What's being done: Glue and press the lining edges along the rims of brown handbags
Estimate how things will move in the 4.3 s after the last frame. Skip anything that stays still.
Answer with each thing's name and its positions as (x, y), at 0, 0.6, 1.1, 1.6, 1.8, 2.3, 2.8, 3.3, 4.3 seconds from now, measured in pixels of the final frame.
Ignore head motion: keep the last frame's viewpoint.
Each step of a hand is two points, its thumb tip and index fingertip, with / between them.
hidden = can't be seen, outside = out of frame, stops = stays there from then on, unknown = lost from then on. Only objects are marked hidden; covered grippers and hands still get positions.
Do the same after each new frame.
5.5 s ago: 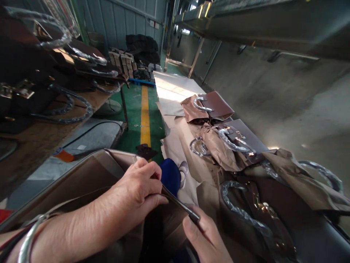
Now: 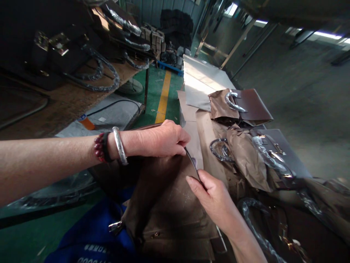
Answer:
brown handbag with loose lining: (156, 190) (159, 190) (158, 192) (156, 185) (156, 185) (157, 183) (154, 181) (157, 182) (150, 181)
left hand: (183, 151)/(176, 150) (184, 150)/(178, 149) (185, 159)/(176, 163) (183, 156)/(176, 154) (187, 154)/(178, 152) (188, 153)/(179, 151) (183, 145)/(175, 145) (182, 150)/(171, 154) (174, 147)/(167, 148)
right hand: (189, 178)/(196, 190) (187, 186)/(188, 183) (190, 188)/(190, 193) (189, 190)/(194, 201) (191, 188)/(196, 202) (188, 190)/(196, 203) (196, 203)/(194, 213) (200, 195)/(200, 208) (196, 196)/(192, 204)

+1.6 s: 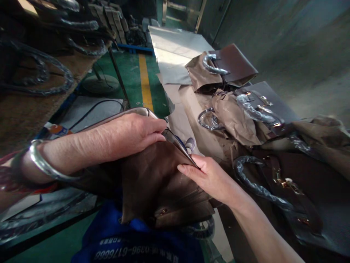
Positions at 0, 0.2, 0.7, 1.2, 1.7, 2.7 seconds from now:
brown handbag with loose lining: (142, 172) (143, 171) (144, 169) (139, 169) (140, 169) (135, 170)
left hand: (164, 136)/(158, 136) (167, 133)/(159, 134) (168, 132)/(160, 132) (161, 124)/(155, 128) (158, 130)/(149, 138) (152, 130)/(146, 133)
right hand: (178, 166)/(187, 175) (178, 164)/(189, 175) (177, 166)/(189, 176) (187, 176)/(189, 185) (189, 167)/(194, 179) (186, 170)/(186, 177)

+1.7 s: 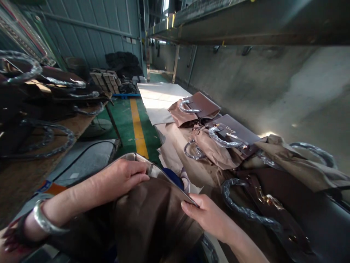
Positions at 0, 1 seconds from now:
right hand: (179, 204)/(186, 216) (177, 207)/(179, 215)

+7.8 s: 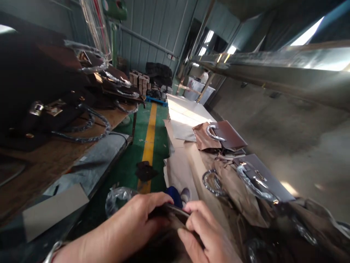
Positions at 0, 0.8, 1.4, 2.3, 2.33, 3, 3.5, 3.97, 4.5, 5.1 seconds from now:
brown handbag with loose lining: (161, 241) outside outside outside outside outside outside outside outside (184, 261)
left hand: (161, 224)/(176, 210) (169, 213)/(173, 213) (173, 217)/(171, 216) (181, 216)/(177, 215) (181, 216)/(177, 216) (180, 218)/(178, 217) (181, 218)/(172, 216) (189, 218)/(181, 221) (186, 207)/(176, 215) (195, 192)/(179, 197)
right hand: (187, 231)/(187, 240) (180, 216)/(182, 232) (182, 215)/(185, 232) (199, 230)/(204, 245) (199, 229)/(205, 245) (198, 224)/(203, 236) (194, 217)/(198, 225) (193, 217)/(196, 223) (208, 228)/(209, 231) (230, 256)/(226, 208)

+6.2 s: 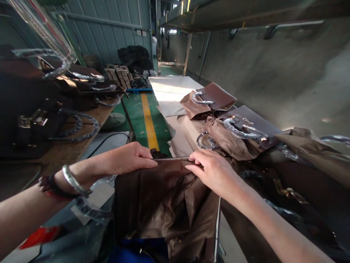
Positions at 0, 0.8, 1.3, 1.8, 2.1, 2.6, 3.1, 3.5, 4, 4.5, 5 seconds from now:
brown handbag with loose lining: (167, 205) (159, 200) (158, 201) (155, 192) (156, 190) (161, 193) (157, 196) (157, 204) (153, 203) (152, 198) (128, 223)
left hand: (158, 165)/(144, 174) (155, 166)/(144, 174) (155, 167)/(143, 175) (150, 166)/(136, 173) (145, 167)/(147, 172) (162, 162)/(161, 169) (171, 164)/(168, 173) (173, 168)/(171, 177) (185, 177)/(190, 177) (176, 163)/(181, 169) (165, 183)/(170, 195)
right hand: (189, 165)/(191, 166) (185, 160)/(188, 163) (184, 159)/(188, 162) (178, 157)/(180, 160) (173, 158)/(173, 162) (175, 160)/(175, 165) (178, 171)/(181, 161) (185, 169)/(186, 171) (184, 171)/(185, 176) (182, 227)/(187, 238) (196, 218)/(208, 221)

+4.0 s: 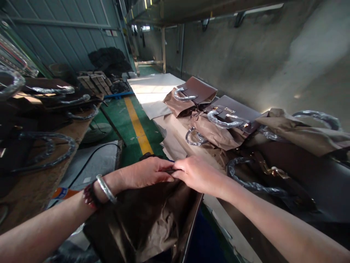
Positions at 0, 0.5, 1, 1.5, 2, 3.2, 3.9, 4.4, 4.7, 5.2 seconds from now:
brown handbag with loose lining: (145, 216) (140, 214) (116, 249) (115, 242) (122, 227) (154, 202) (159, 206) (160, 208) (161, 208) (162, 196)
left hand: (175, 181)/(181, 179) (163, 168)/(170, 173) (149, 195)/(158, 206) (151, 176)/(158, 182) (146, 168)/(154, 174) (154, 161)/(159, 168) (149, 161)/(158, 162) (149, 158)/(149, 164) (149, 159)/(152, 162) (152, 157)/(159, 158)
right hand: (174, 174)/(176, 178) (171, 240)/(183, 245) (191, 219)/(204, 219) (176, 199)/(180, 205) (173, 185)/(170, 180) (158, 159)/(166, 168) (162, 161)/(175, 167) (163, 162)/(175, 166) (163, 164)/(175, 166) (159, 159)/(168, 165)

